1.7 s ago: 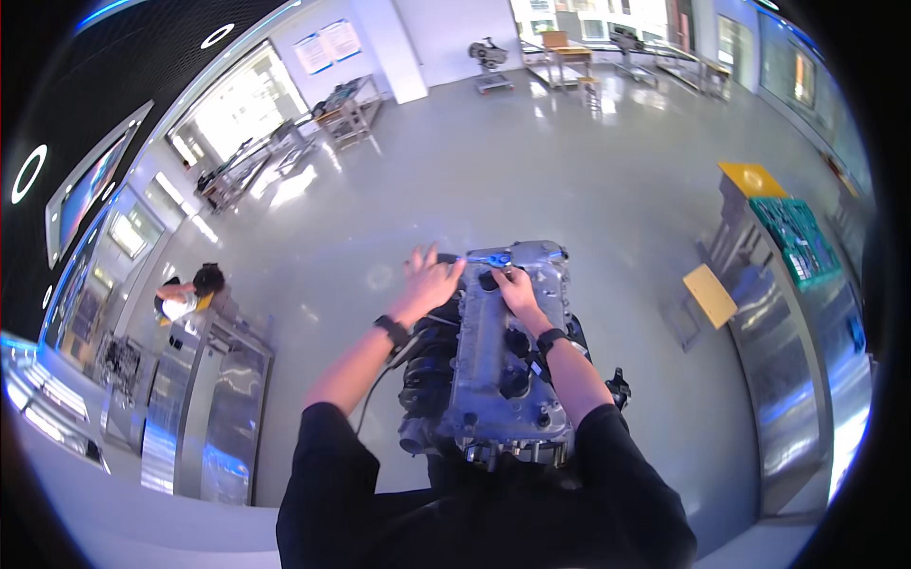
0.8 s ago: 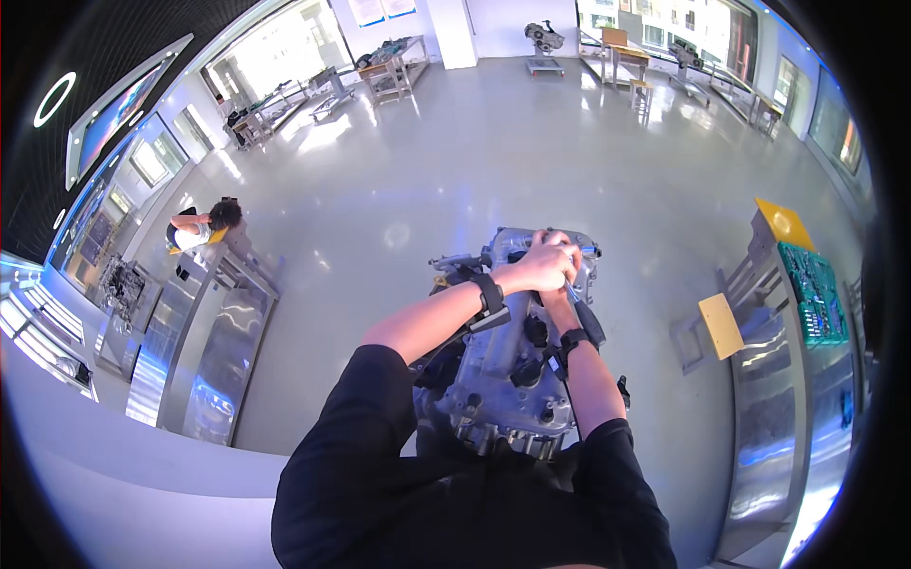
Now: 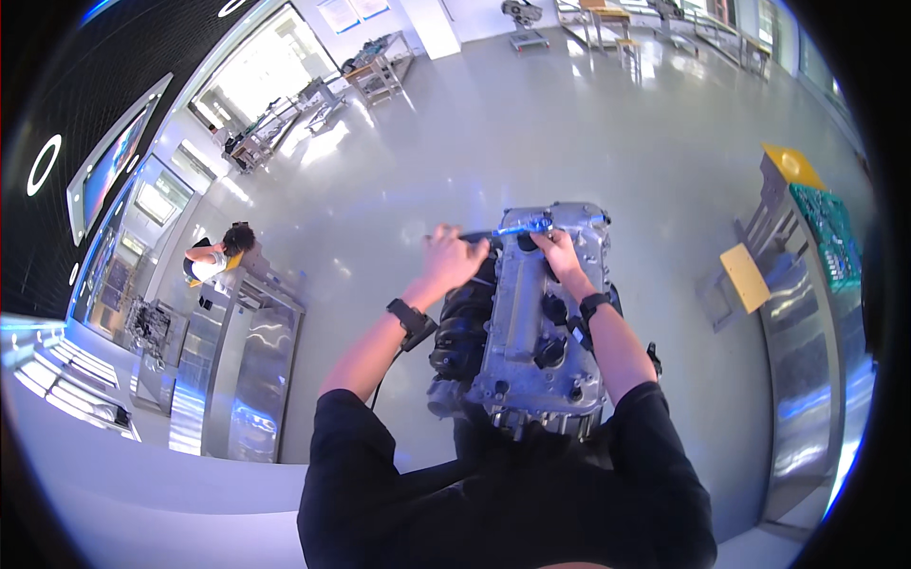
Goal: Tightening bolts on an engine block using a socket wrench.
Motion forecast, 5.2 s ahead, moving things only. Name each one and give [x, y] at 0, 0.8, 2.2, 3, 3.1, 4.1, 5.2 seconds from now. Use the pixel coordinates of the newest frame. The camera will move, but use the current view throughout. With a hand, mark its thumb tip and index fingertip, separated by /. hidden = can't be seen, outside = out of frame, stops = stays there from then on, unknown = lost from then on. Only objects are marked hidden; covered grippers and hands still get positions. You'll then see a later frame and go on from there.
ratchet socket wrench with dark handle: [501, 232] [586, 216] [508, 218] [597, 253] [594, 257] [512, 209] [573, 254]
left hand: [485, 258]/[473, 261] [562, 229]/[571, 223] [500, 225]/[489, 230] [572, 244]/[590, 241] [570, 247]/[587, 246] [526, 204]/[504, 216] [578, 238]/[568, 240]

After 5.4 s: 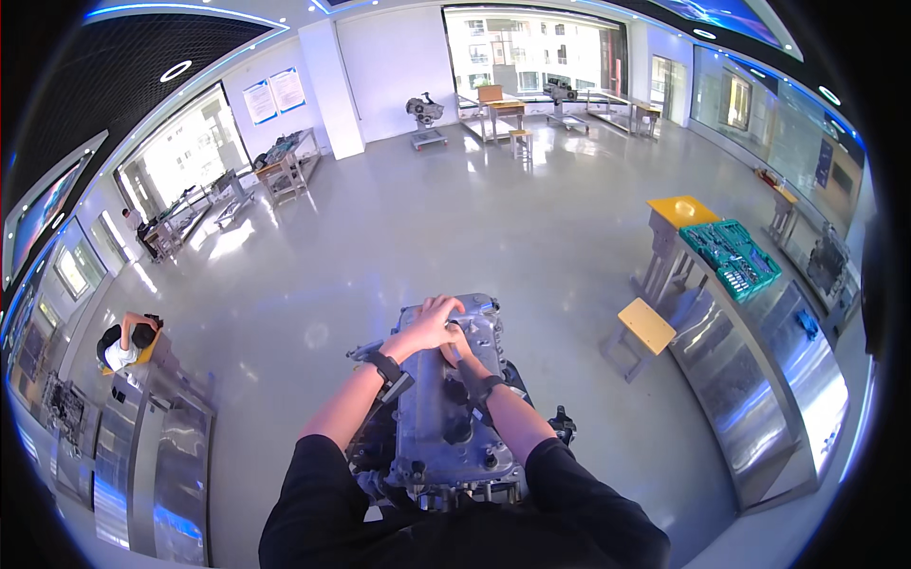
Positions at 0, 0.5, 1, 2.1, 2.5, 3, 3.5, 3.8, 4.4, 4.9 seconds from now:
ratchet socket wrench with dark handle: [461, 357] [403, 321] [429, 297] [472, 354] [416, 341] [403, 323] [418, 305] [481, 298] [498, 335] [458, 359]
left hand: [455, 334]/[461, 312] [381, 336]/[367, 315] [433, 284]/[429, 266] [484, 344]/[470, 343] [417, 359]/[417, 326] [387, 328]/[370, 329] [415, 282]/[392, 288] [484, 304]/[479, 284] [505, 332]/[490, 329] [480, 344]/[461, 348]
right hand: [431, 331]/[425, 327] [426, 326]/[425, 333] [428, 323]/[426, 331] [434, 343]/[432, 336] [429, 330]/[427, 332] [427, 325]/[425, 328] [429, 325]/[431, 333] [435, 330]/[431, 335] [432, 340]/[433, 330] [431, 351]/[429, 348]

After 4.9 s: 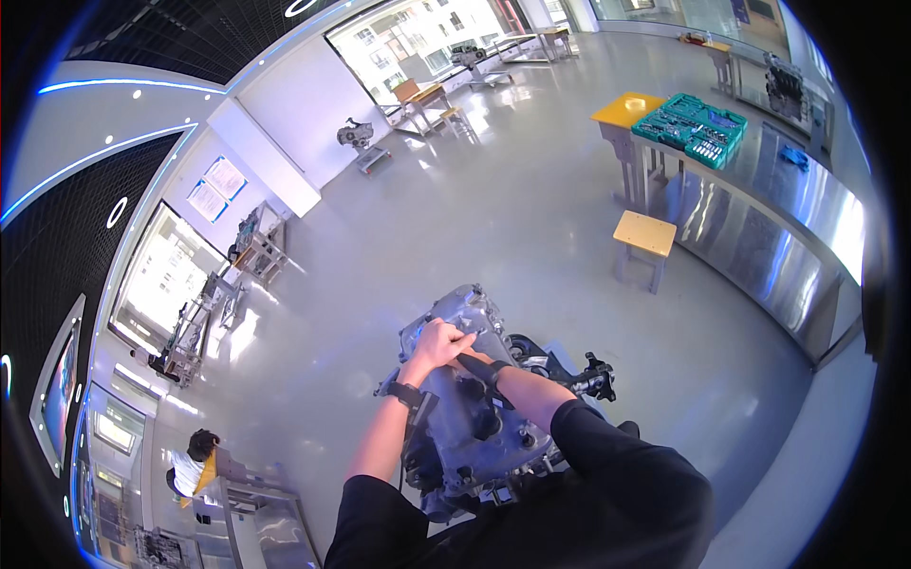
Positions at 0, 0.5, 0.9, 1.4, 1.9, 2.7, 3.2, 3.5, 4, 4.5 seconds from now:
ratchet socket wrench with dark handle: [464, 357] [423, 357] [398, 345] [436, 294] [468, 296] [429, 297] [466, 350] [472, 311] [427, 297] [407, 320]
left hand: [474, 336]/[459, 347] [442, 390]/[431, 394] [401, 369]/[397, 371] [450, 297]/[438, 304] [466, 306]/[462, 292] [431, 310]/[426, 302] [468, 321]/[456, 338] [460, 300]/[450, 320] [426, 305]/[423, 305] [413, 320]/[419, 318]
right hand: [439, 360]/[437, 357] [423, 345]/[421, 348] [418, 346]/[422, 350] [422, 341]/[422, 342] [424, 338]/[423, 330] [421, 346]/[422, 344] [433, 355]/[431, 345] [421, 340]/[419, 331] [417, 341]/[417, 340] [418, 342]/[423, 345]

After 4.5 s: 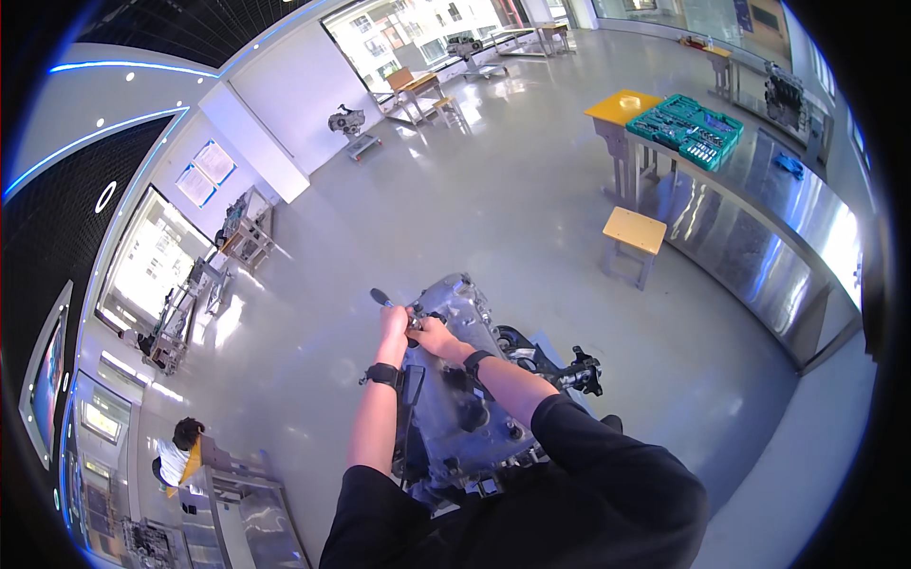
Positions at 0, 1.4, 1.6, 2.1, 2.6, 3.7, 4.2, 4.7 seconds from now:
ratchet socket wrench with dark handle: [394, 309] [466, 302] [462, 295] [390, 314] [468, 312] [404, 297] [468, 330] [459, 294]
left hand: [401, 308]/[406, 307] [438, 310]/[431, 315] [434, 311]/[428, 309] [406, 309]/[403, 327] [435, 311]/[447, 306] [408, 301]/[405, 296] [461, 309]/[443, 323] [451, 302]/[440, 310]
right hand: [405, 331]/[410, 334] [412, 323]/[409, 310] [410, 323]/[408, 309] [411, 322]/[423, 332] [415, 324]/[413, 313] [412, 329]/[417, 333] [417, 336]/[413, 331] [411, 327]/[407, 324]

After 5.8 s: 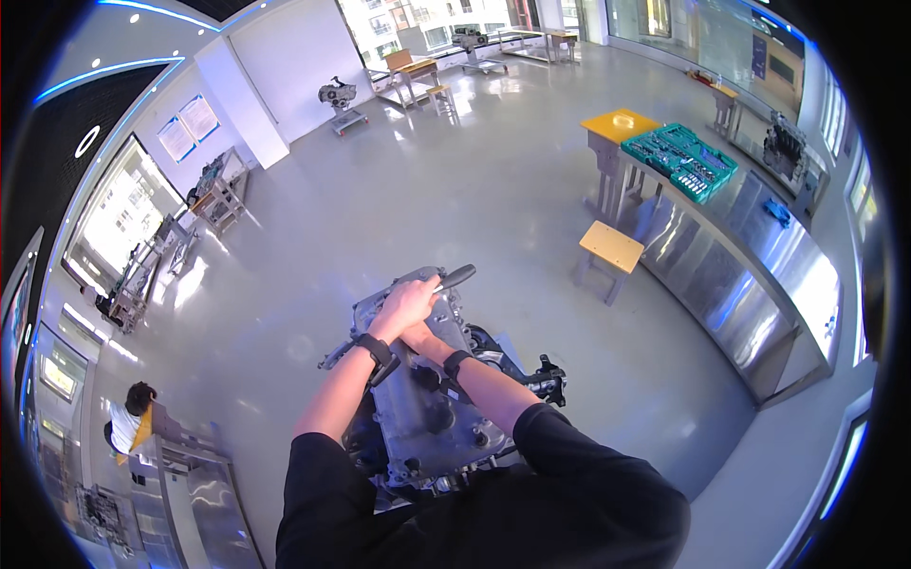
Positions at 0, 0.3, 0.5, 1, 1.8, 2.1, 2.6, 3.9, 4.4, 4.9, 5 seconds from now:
ratchet socket wrench with dark handle: [440, 284] [375, 286] [374, 283] [407, 271] [396, 271] [403, 269] [346, 263] [348, 344] [342, 350] [353, 335] [356, 332]
left hand: [434, 296]/[431, 283] [383, 288]/[372, 283] [383, 289]/[369, 285] [411, 288]/[403, 277] [403, 286]/[399, 284] [408, 285]/[404, 278] [354, 266]/[356, 268] [361, 348]/[361, 349] [356, 352]/[356, 354] [366, 335]/[364, 336] [369, 333]/[369, 334]
right hand: [383, 314]/[381, 307] [383, 318]/[387, 323] [383, 320]/[385, 322] [386, 318]/[383, 313] [386, 317]/[386, 311] [385, 312]/[385, 308] [381, 317]/[384, 309] [420, 359]/[421, 350] [415, 360]/[420, 352] [425, 357]/[423, 351] [427, 355]/[427, 347]

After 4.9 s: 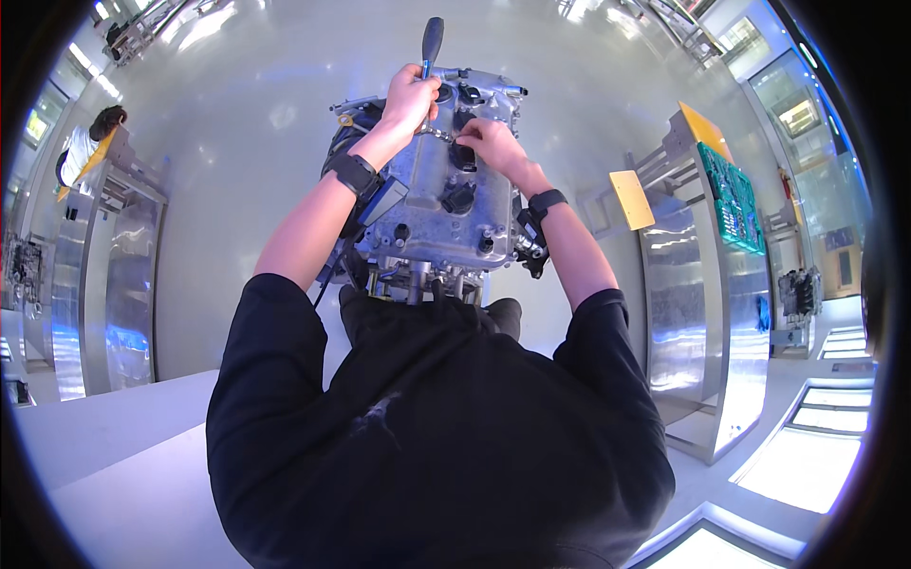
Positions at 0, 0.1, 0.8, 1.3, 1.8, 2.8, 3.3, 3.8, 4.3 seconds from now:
ratchet socket wrench with dark handle: [426, 73] [430, 72] [454, 68] [446, 67] [456, 69] [465, 79] [475, 73] stops
left hand: [439, 79]/[435, 81] [444, 80]/[441, 81] [465, 75]/[461, 78] [458, 75]/[452, 77] [466, 77]/[462, 79] [474, 78]/[468, 86] [478, 84]/[481, 84] stops
right hand: [465, 143]/[465, 138] [468, 144]/[470, 138] [459, 141]/[463, 132] [459, 145]/[466, 137] [460, 147]/[467, 136] [448, 122]/[445, 122] [444, 118]/[433, 111] [453, 124]/[443, 117] [450, 124]/[443, 116]

